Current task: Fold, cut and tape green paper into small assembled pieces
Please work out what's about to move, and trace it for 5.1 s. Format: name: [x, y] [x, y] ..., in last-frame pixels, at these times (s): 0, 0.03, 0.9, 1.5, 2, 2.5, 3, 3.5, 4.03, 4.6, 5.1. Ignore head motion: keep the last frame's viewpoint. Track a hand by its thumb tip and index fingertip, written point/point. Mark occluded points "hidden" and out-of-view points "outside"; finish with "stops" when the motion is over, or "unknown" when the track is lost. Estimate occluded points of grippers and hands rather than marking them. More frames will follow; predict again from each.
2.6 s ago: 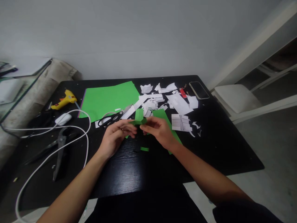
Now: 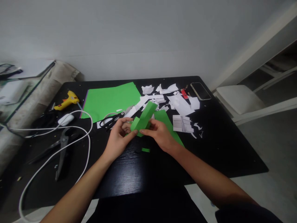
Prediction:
folded green paper piece: [143, 118] [145, 119] [145, 128] [141, 151] [136, 147] [138, 143] [139, 144] [133, 142] [134, 142] [134, 133] [137, 144]
left hand: [139, 131]/[133, 121] [139, 131]/[134, 122] [130, 126]/[133, 126] [136, 134]/[136, 138] [134, 126]/[129, 121] [137, 126]/[135, 124] [141, 132]/[137, 128] [139, 134]/[137, 131] [138, 136]/[139, 133] [135, 129]/[132, 127] [134, 128]/[137, 127]
right hand: [138, 132]/[140, 123] [138, 132]/[140, 124] [146, 123]/[144, 120] [134, 139]/[137, 140] [135, 145]/[138, 140] [135, 132]/[140, 131] [138, 129]/[143, 127] [142, 128]/[140, 127] [142, 125]/[141, 124] [145, 120]/[144, 115] [139, 126]/[147, 126]

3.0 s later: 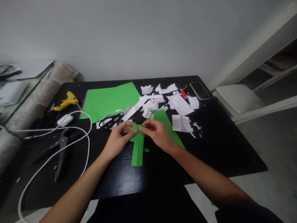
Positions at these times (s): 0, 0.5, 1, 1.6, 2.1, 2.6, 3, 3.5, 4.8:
folded green paper piece: [138, 144] [132, 143] [133, 142] [133, 133] [137, 144] [134, 141] [139, 141] stops
left hand: [140, 132]/[136, 128] [139, 134]/[136, 131] [137, 136]/[139, 133] [134, 129]/[131, 128] [133, 129]/[136, 127] [135, 130]/[132, 127] [131, 127]/[133, 126] [136, 130]/[134, 127] [134, 130]/[132, 127]
right hand: [138, 129]/[142, 127] [142, 129]/[139, 128] [141, 126]/[140, 124] [144, 120]/[143, 116] [138, 127]/[146, 126] [141, 125]/[139, 123] [142, 128]/[138, 125] [137, 129]/[139, 127] [138, 130]/[139, 124]

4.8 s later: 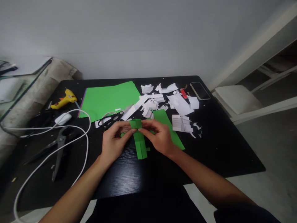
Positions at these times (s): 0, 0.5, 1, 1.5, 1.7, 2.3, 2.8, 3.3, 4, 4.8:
folded green paper piece: [139, 139] [140, 140] [140, 141] [139, 141] [139, 140] [135, 137] [135, 139] [133, 135] [135, 137] [139, 125]
left hand: [134, 130]/[132, 126] [135, 129]/[134, 126] [138, 129]/[133, 125] [136, 126]/[131, 133] [136, 127]/[132, 131] [129, 122]/[122, 118] [132, 124]/[123, 119] [133, 126]/[126, 121] [128, 122]/[120, 118] [136, 131]/[134, 126]
right hand: [138, 130]/[139, 123] [138, 130]/[140, 125] [139, 129]/[143, 123] [135, 133]/[140, 128] [135, 133]/[140, 130] [138, 131]/[134, 131] [136, 136]/[132, 133] [135, 137]/[136, 131] [136, 136]/[134, 133] [141, 126]/[140, 121]

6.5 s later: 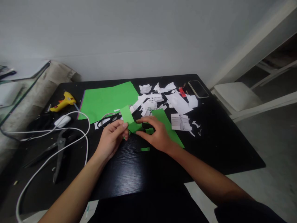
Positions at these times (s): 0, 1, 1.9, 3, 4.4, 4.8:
folded green paper piece: [130, 120] [135, 128] [137, 133] [137, 136] stops
left hand: [130, 124]/[127, 129] [132, 126]/[131, 121] [134, 130]/[136, 127] [132, 129]/[135, 128] [133, 130]/[137, 129] [133, 129]/[135, 129]

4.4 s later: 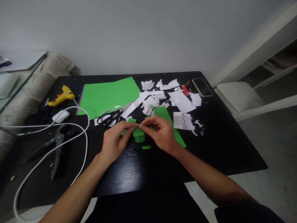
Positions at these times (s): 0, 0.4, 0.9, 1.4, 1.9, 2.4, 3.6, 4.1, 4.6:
folded green paper piece: [139, 134] [139, 134] [139, 135] [140, 137] [141, 140] [141, 136] [140, 125] [139, 128] [139, 126]
left hand: [134, 128]/[138, 127] [134, 127]/[136, 127] [135, 129]/[137, 130] [136, 130]/[136, 130] [138, 135]/[137, 137] [136, 132]/[134, 136] [137, 128]/[129, 122] [134, 133]/[138, 130] [137, 129]/[134, 121]
right hand: [138, 127]/[142, 125] [138, 126]/[141, 125] [137, 130]/[140, 126] [139, 131]/[140, 123] [139, 135]/[140, 127] [139, 131]/[141, 125] [141, 120]/[142, 124] [141, 120]/[149, 113] [140, 123]/[148, 109]

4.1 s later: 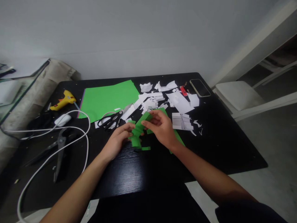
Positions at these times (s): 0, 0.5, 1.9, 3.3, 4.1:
left hand: [134, 134]/[138, 132] [136, 130]/[133, 123] [133, 127]/[130, 125] [133, 128]/[134, 125] [134, 129]/[137, 127]
right hand: [140, 121]/[148, 114] [139, 124]/[146, 111] [138, 126]/[140, 124] [138, 129]/[139, 123] [139, 127]/[136, 126]

